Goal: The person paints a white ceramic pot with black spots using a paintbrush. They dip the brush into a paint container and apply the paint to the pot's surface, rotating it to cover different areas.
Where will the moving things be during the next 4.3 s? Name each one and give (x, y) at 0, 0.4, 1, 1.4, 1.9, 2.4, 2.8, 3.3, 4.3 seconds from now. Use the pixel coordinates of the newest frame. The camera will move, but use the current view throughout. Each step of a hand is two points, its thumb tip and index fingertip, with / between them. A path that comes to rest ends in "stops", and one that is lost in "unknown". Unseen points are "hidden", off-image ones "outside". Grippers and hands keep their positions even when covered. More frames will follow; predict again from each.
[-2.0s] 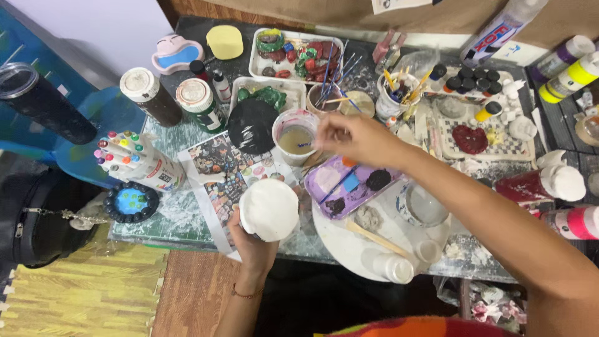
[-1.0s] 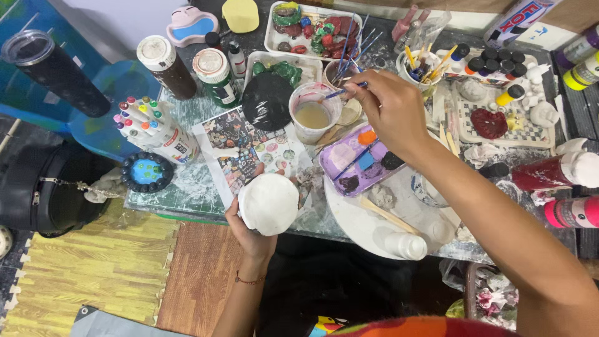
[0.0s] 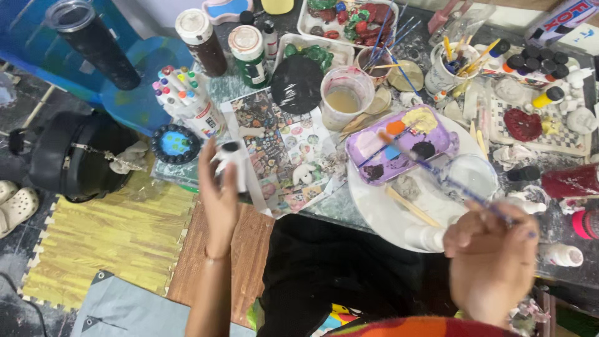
white ceramic pot with black spots: (230, 166) (251, 163) (243, 169) stops
blue flat paintbrush with orange bristles: (447, 180) (418, 177) (488, 203) (548, 219) (575, 233) (573, 235) (582, 242) outside outside
crumpled paint-stained tissue: (514, 156) (514, 156) (514, 156) (514, 156) (514, 156) (514, 156) (514, 156) (514, 156) outside
left hand: (230, 164)/(212, 138) (270, 165)/(244, 137) (299, 170)/(278, 138) (400, 132)/(407, 120) (422, 77)/(419, 74) (400, 87)/(403, 71) (414, 66)/(421, 57) (505, 140)/(505, 135) outside
right hand: (527, 229)/(496, 218) (466, 221)/(449, 201) (540, 247)/(515, 245) outside/(582, 256) outside outside outside outside outside

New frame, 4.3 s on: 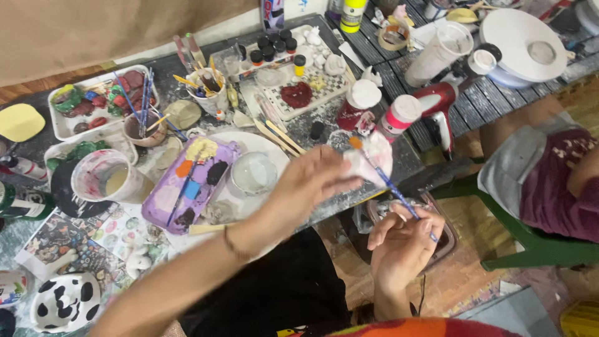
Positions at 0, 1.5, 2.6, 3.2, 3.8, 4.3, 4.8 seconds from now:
blue flat paintbrush with orange bristles: (393, 189) (406, 266) (420, 272) (434, 251) (454, 272) (382, 182) (389, 223)
crumpled paint-stained tissue: (369, 159) (375, 227) (371, 235) (349, 152) (342, 149) stops
small bottle of pale pink paint: (372, 169) (372, 169) (372, 169) (372, 169) (372, 169) (371, 173) (374, 209)
small white bottle cap: (352, 171) (352, 171) (352, 171) (352, 171) (352, 171) (348, 181) (365, 200)
left hand: (342, 167)/(345, 168) (366, 237)/(337, 225) (364, 240)/(338, 226) (366, 174)/(358, 158) (363, 201)/(357, 175) (351, 191)/(350, 165) (369, 218)/(362, 185)
right hand: (430, 224)/(417, 212) (451, 291)/(440, 284) (465, 289)/(452, 286) (476, 282)/(465, 275) (485, 280)/(469, 271) (360, 180)/(380, 164) (367, 218)/(376, 198)

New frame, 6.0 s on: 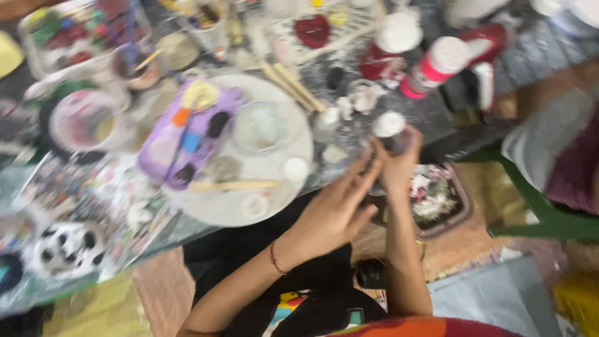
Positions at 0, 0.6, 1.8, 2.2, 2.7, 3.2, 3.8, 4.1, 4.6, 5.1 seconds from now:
blue flat paintbrush with orange bristles: hidden (403, 211) (308, 245) (342, 220) (355, 199) (347, 203) (323, 210) (289, 200) (305, 189) (334, 197)
thin blue paintbrush: (176, 154) (176, 154) (176, 154) (176, 154) (176, 154) (176, 154) (176, 154) (176, 154) (235, 196) (233, 208)
small bottle of pale pink paint: (389, 131) (377, 128) stops
small bottle of white paint: (256, 205) (256, 205) (256, 213) (257, 213) (252, 206) (240, 94) stops
purple paint palette: (189, 133) (189, 133) (189, 133) (189, 133) (189, 133) (189, 133) (175, 179) (183, 191) (178, 203) (143, 212)
round white turntable: (239, 150) (239, 150) (239, 150) (239, 150) (239, 150) (239, 150) (223, 150) stops
left hand: (377, 211)/(377, 158) (274, 236)/(240, 196) (275, 223)/(246, 195) (276, 223)/(247, 194) (272, 218)/(241, 190) (260, 229)/(225, 228) (200, 230)/(185, 250) (188, 215)/(184, 207) (220, 215)/(223, 192) (233, 215)/(226, 209)
right hand: (372, 137)/(402, 123) (445, 203)/(429, 195) (299, 260)/(311, 236) (355, 225)/(352, 210) (392, 192)/(377, 194) (382, 204)/(372, 208) (350, 223)/(361, 217) (311, 202)/(320, 200) (328, 187)/(338, 192) (363, 192)/(368, 199)

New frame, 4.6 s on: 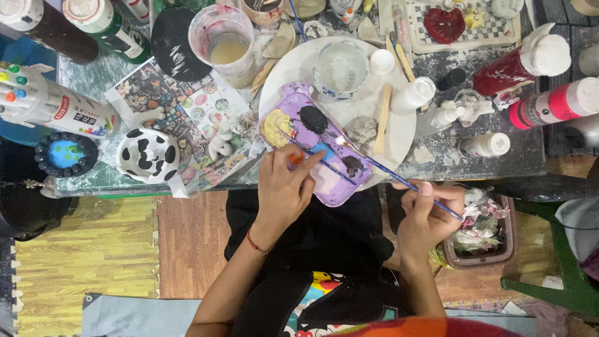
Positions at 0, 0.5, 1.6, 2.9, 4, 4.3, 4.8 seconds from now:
blue flat paintbrush with orange bristles: (398, 179) (419, 196) (387, 185) (384, 188) (405, 183) (407, 182) (489, 186)
thin blue paintbrush: (323, 162) (322, 172) (247, 153) (244, 156) (248, 117) (256, 121) (257, 133)
purple paint palette: (315, 147) (352, 152) stops
left hand: (307, 174)/(322, 153) (324, 179)/(321, 170) (248, 156)/(248, 147) (241, 162)/(244, 154) (243, 120)/(247, 109) (250, 121)/(252, 108) (247, 130)/(248, 119)
right hand: (427, 184)/(432, 193) (456, 201)/(455, 210) (410, 190)/(414, 195) (397, 200)/(407, 200) (432, 192)/(436, 198) (435, 191)/(437, 197) (527, 205)/(519, 207)

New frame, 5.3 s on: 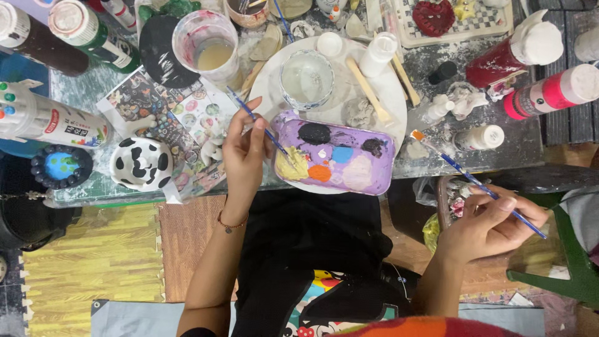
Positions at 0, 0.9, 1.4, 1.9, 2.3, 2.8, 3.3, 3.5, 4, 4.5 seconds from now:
blue flat paintbrush with orange bristles: (477, 183) (513, 178) (502, 130) (519, 175) (490, 265) (458, 253) (484, 228) (472, 218) (385, 180) (377, 184)
thin blue paintbrush: (261, 125) (272, 116) (278, 114) stops
small bottle of white paint: (379, 54) (379, 54) (379, 54) (405, 64) (423, 166) (414, 168) (395, 163) (361, 156) (260, 152) (270, 152)
left hand: (261, 123)/(259, 102) (279, 126)/(266, 96) (365, 109)/(354, 68) (390, 81)/(405, 46) (402, 184)/(432, 143) (389, 189)/(424, 152) (379, 179)/(402, 144) (348, 173)/(359, 133) (273, 160)/(245, 132) (283, 163)/(259, 137)
right hand: (512, 199)/(505, 203) (554, 199)/(541, 200) (534, 139)/(529, 146) (568, 194)/(551, 186) (523, 285)/(505, 276) (466, 250)/(456, 253) (535, 248)/(520, 235) (524, 239)/(504, 229) (405, 186)/(410, 184) (395, 192)/(402, 190)

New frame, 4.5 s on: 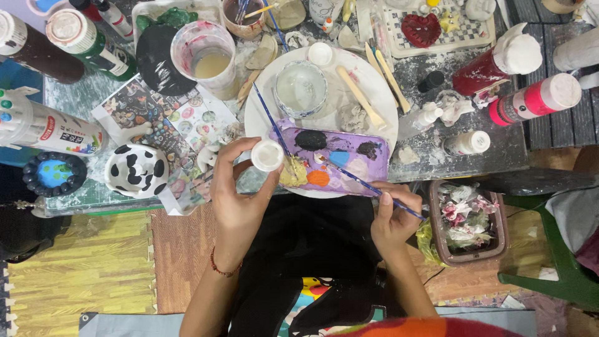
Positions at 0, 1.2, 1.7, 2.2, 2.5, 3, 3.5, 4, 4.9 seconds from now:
blue flat paintbrush with orange bristles: (369, 186) (387, 189) (398, 226) (397, 226) (403, 231) (466, 221) (441, 179) (430, 231) (512, 126)
small bottle of white paint: (266, 156) (277, 160) (307, 176) (308, 179) (306, 179) (285, 164) (301, 179) (313, 186) (288, 156)
left hand: (278, 167)/(254, 142) (286, 172)/(268, 147) (306, 187)/(301, 163) (304, 189)/(301, 167) (301, 190)/(300, 167) (291, 179)/(274, 150) (302, 190)/(291, 165) (314, 197)/(308, 177) (292, 174)/(277, 143)
right hand: (386, 194)/(393, 192) (417, 198)/(417, 198) (424, 240)/(429, 230) (418, 235)/(411, 235) (422, 234)/(417, 238) (515, 247)/(503, 221) (519, 168)/(481, 170) (489, 263)/(463, 233) (463, 110)/(452, 97)

